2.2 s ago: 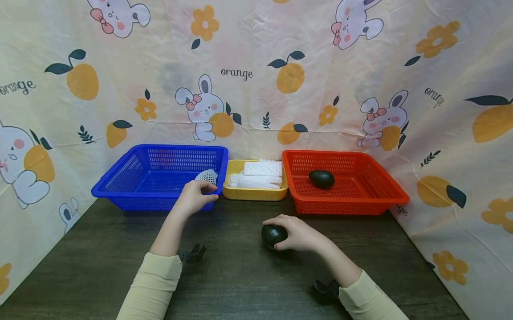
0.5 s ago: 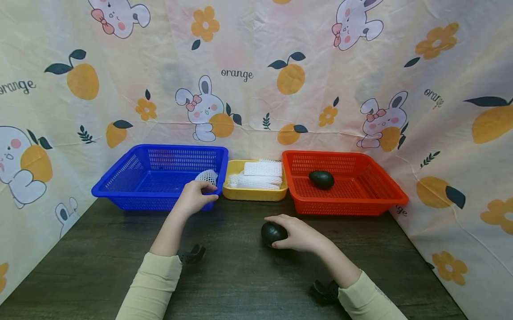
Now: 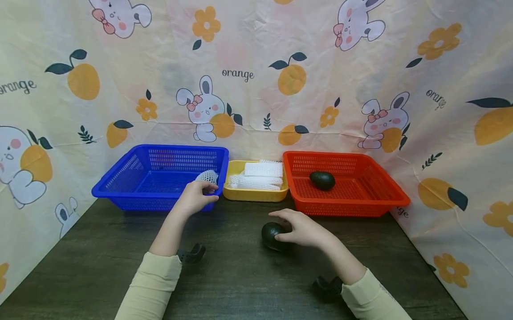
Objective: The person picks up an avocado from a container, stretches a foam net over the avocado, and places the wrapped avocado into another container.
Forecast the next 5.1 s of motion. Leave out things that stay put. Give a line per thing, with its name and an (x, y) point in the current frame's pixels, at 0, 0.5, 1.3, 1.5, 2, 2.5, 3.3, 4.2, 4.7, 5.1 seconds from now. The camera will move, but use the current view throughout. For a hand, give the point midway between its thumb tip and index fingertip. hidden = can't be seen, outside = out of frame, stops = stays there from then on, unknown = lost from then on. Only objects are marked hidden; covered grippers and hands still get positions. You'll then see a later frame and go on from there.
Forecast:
left hand: (217, 193) (219, 192) (226, 178) (232, 175) (244, 174) (246, 178) (248, 181) (249, 183) (251, 179) (250, 175)
right hand: (272, 227) (275, 215) (279, 189) (276, 185) (267, 181) (265, 183) (262, 185) (265, 187) (265, 182) (265, 178)

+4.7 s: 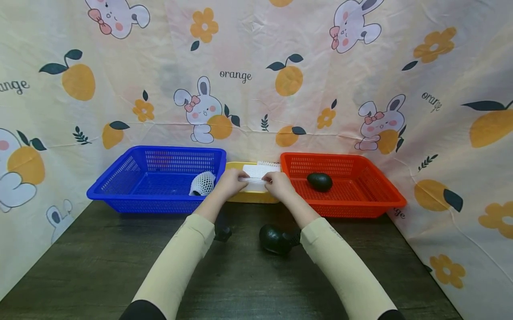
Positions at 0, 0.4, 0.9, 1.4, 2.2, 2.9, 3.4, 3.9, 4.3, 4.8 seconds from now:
white foam net sleeve: (255, 183) (255, 180) (256, 179) (257, 180) (258, 185) (260, 197) (261, 202) (260, 206) (259, 207) (256, 202)
left hand: (249, 181) (248, 176) (247, 172) (245, 171) (244, 176) (245, 187) (245, 191) (249, 196) (251, 198) (247, 192)
right hand: (263, 183) (262, 179) (265, 175) (267, 174) (274, 176) (281, 189) (283, 194) stops

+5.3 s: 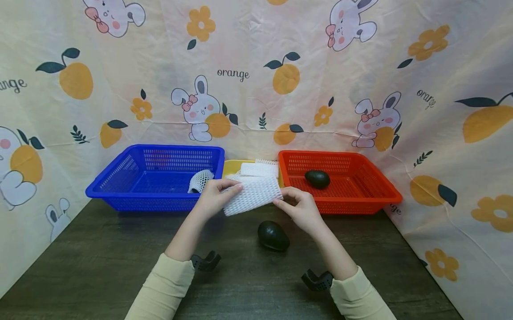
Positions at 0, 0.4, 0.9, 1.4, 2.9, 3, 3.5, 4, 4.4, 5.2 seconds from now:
left hand: (241, 187) (231, 183) (243, 186) (258, 196) (245, 192) (247, 193) (254, 198) (251, 196) stops
right hand: (274, 199) (272, 202) (273, 200) (272, 200) (271, 202) (271, 201) (273, 199) (273, 196) (279, 196) (271, 220)

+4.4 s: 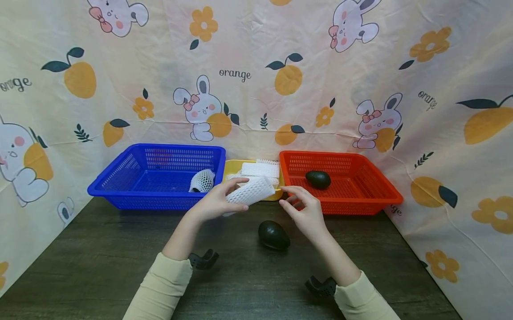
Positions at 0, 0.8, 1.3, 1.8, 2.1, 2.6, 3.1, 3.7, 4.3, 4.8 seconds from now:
dark green avocado: (273, 236) (273, 236) (273, 235) (273, 235) (273, 235) (274, 232) (278, 221) (283, 209) (287, 201) (292, 194)
right hand: (280, 196) (272, 219) (269, 227) (268, 229) (268, 230) (269, 229) (273, 217) (281, 206) (287, 198) (291, 190)

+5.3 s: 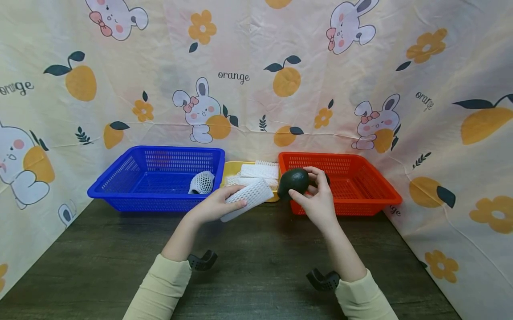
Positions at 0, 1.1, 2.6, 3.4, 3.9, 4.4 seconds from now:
dark green avocado: (293, 183) (289, 181) (268, 190) (262, 191) (259, 193) (256, 195)
right hand: (296, 181) (295, 178) (274, 188) (274, 188) (273, 189) (270, 195)

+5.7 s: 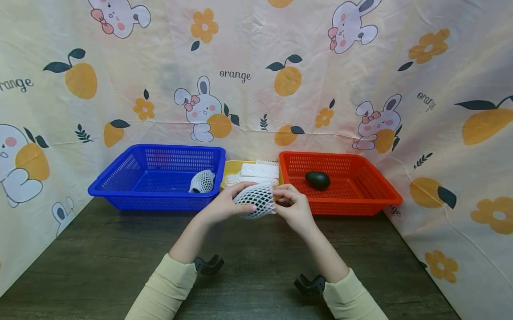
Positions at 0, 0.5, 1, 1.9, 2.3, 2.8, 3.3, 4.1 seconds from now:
dark green avocado: (254, 201) (254, 202) (254, 203) (257, 199) (260, 192) (262, 191) (262, 189) (263, 182)
white foam net sleeve: (254, 201) (255, 202) (254, 203) (256, 199) (259, 192) (261, 191) (261, 189) (262, 181)
left hand: (258, 196) (258, 197) (256, 195) (253, 192) (249, 187) (246, 184) (245, 184) (243, 178)
right hand: (271, 199) (272, 196) (265, 195) (267, 196) (274, 190) (276, 188) (279, 187) (279, 184)

